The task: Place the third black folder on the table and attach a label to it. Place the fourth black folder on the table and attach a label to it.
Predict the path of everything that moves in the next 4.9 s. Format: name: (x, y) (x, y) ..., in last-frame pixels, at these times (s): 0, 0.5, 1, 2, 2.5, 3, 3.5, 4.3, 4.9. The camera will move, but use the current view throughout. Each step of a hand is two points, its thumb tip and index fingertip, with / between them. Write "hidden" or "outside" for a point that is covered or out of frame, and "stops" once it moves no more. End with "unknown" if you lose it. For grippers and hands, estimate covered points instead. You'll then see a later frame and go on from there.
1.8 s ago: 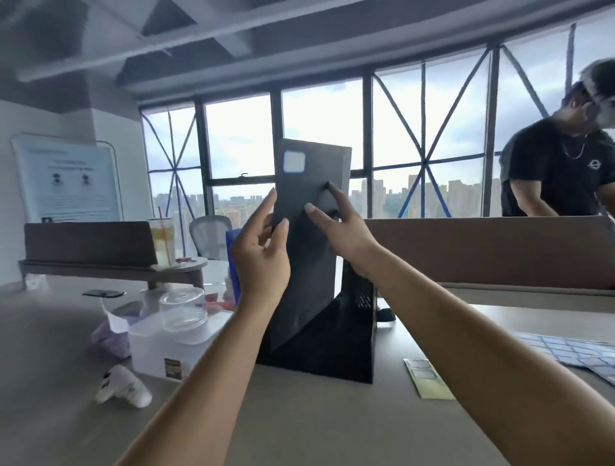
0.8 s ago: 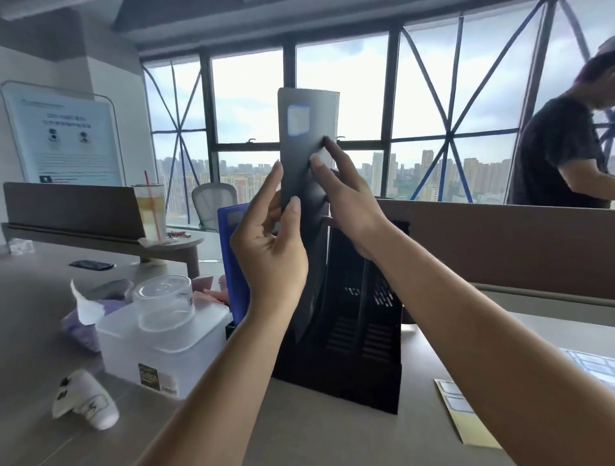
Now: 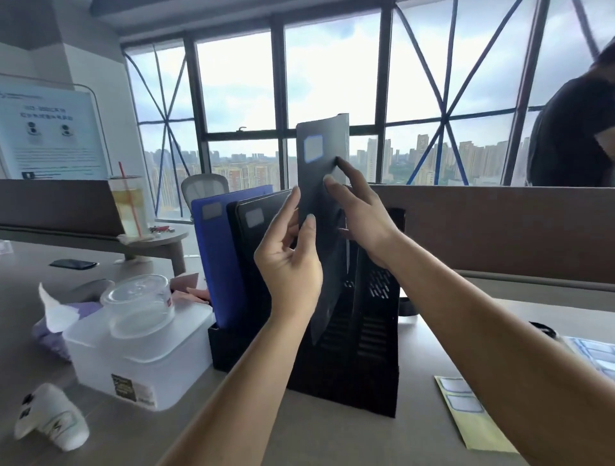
black folder: (327, 229) (318, 269) stops
left hand: (310, 222)/(293, 191) (303, 273)/(290, 248) (353, 322)/(358, 317) outside outside outside outside outside outside
right hand: (324, 176)/(332, 154) (312, 239)/(323, 220) (383, 281)/(379, 291) outside unknown

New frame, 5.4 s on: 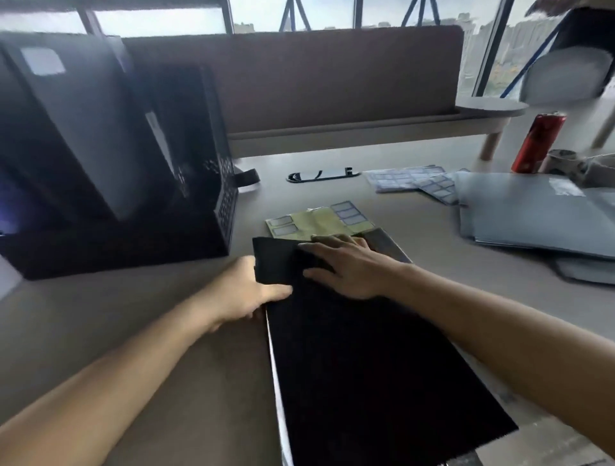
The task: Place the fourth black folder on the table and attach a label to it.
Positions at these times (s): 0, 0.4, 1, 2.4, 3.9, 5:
black folder with papers: (365, 341) (362, 331) (344, 299) stops
blue-bordered white label: (284, 230) (284, 230) (284, 230) (284, 230) (289, 217) (287, 234)
left hand: (295, 288)/(285, 282) (283, 251)/(274, 246) (290, 252)/(284, 247) (286, 252)/(285, 242) (287, 251)/(286, 238) (282, 239)/(281, 236)
right hand: (303, 271)/(298, 241) (302, 267)/(300, 246) (297, 216)/(294, 207) (304, 218)/(300, 220) (297, 208)/(301, 213) (296, 229)/(298, 229)

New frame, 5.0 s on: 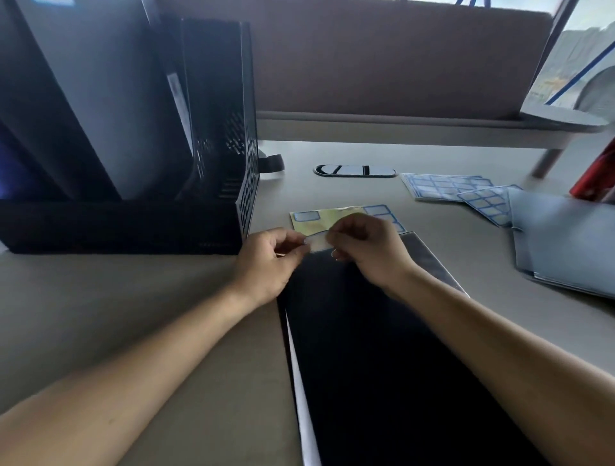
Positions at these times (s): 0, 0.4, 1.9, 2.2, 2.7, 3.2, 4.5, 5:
black folder with papers: (394, 346) (394, 346) (394, 346) (394, 346) (381, 321) (381, 316) (380, 317) (382, 322)
blue-bordered white label: (318, 241) (322, 243) (304, 253) (305, 253) (302, 249) (299, 244) (298, 246) (296, 249)
left hand: (311, 245)/(310, 243) (307, 239)/(310, 243) (292, 278)/(282, 255) (299, 286)/(283, 244) (295, 267)/(285, 233) (292, 261)/(300, 240) (294, 265)/(298, 238) (293, 270)/(298, 243)
right hand: (328, 236)/(332, 238) (330, 238)/(335, 240) (311, 247)/(316, 250) (313, 244)/(319, 248) (309, 239)/(318, 244) (310, 235)/(318, 240) (311, 239)/(318, 246) (307, 241)/(315, 246)

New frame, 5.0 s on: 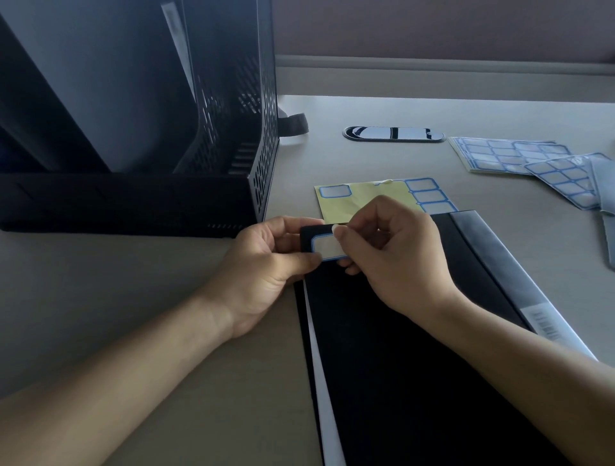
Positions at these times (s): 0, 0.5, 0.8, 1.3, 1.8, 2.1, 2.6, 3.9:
black folder with papers: (437, 341) (438, 344) (440, 344) (430, 330) (427, 330) (428, 331) stops
left hand: (319, 263)/(327, 230) (321, 238)/(323, 228) (320, 238)/(322, 230) (329, 245)/(336, 239) (327, 245)/(336, 241) (330, 245)/(338, 239) (329, 247)/(339, 241) (328, 232)/(332, 250)
right hand: (338, 228)/(349, 235) (340, 228)/(352, 237) (345, 228)/(351, 238) (344, 230)/(348, 237) (340, 231)/(347, 240) (335, 231)/(355, 238) (334, 235)/(356, 241) (329, 242)/(350, 248)

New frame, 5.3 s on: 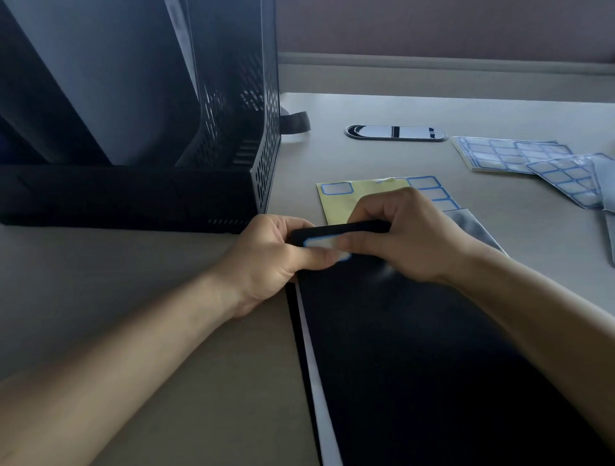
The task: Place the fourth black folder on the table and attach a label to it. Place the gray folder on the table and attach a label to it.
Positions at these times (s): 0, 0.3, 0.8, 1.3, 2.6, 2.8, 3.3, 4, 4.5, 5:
black folder with papers: (432, 336) (434, 343) (427, 363) (445, 372) hidden hidden hidden outside (103, 9) (111, 30)
blue-bordered white label: (326, 246) (337, 245) (330, 242) (328, 262) hidden hidden hidden outside outside outside
left hand: (342, 267)/(338, 251) (342, 230)/(323, 267) (326, 216)/(306, 256) (323, 236)/(313, 240) unknown
right hand: (332, 240)/(350, 243) (340, 225)/(347, 242) (345, 203)/(354, 215) (475, 253)/(510, 259) unknown

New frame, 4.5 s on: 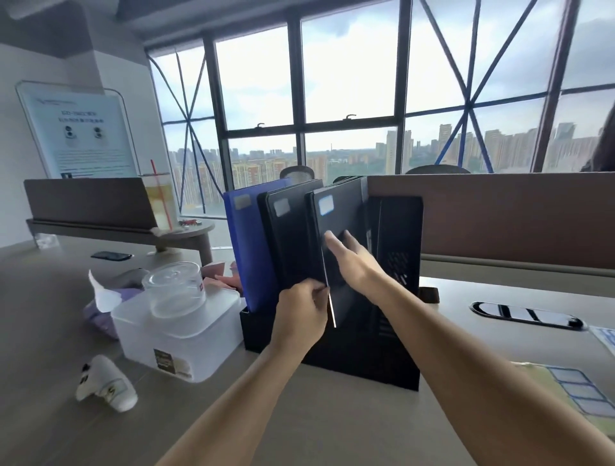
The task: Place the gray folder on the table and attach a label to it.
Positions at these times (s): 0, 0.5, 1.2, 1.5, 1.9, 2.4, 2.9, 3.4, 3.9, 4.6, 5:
translucent gray folder: outside outside outside outside outside (613, 433) outside outside stops
blue-bordered white label: (326, 205) (348, 208) hidden hidden hidden hidden hidden hidden hidden hidden hidden
yellow label sheet: (567, 394) (567, 394) (567, 394) (567, 394) (567, 394) (567, 394) (567, 394) (567, 394) (536, 392) (539, 383) (556, 377)
left hand: (326, 287)/(327, 290) (477, 373)/(474, 391) outside outside outside (593, 372)/(596, 367) (527, 447)/(488, 381) (516, 430)/(497, 419) (505, 428)/(492, 423) (505, 426)/(494, 418) (485, 363)/(492, 362)
right hand: (328, 229)/(345, 227) (493, 311)/(489, 316) outside outside unknown

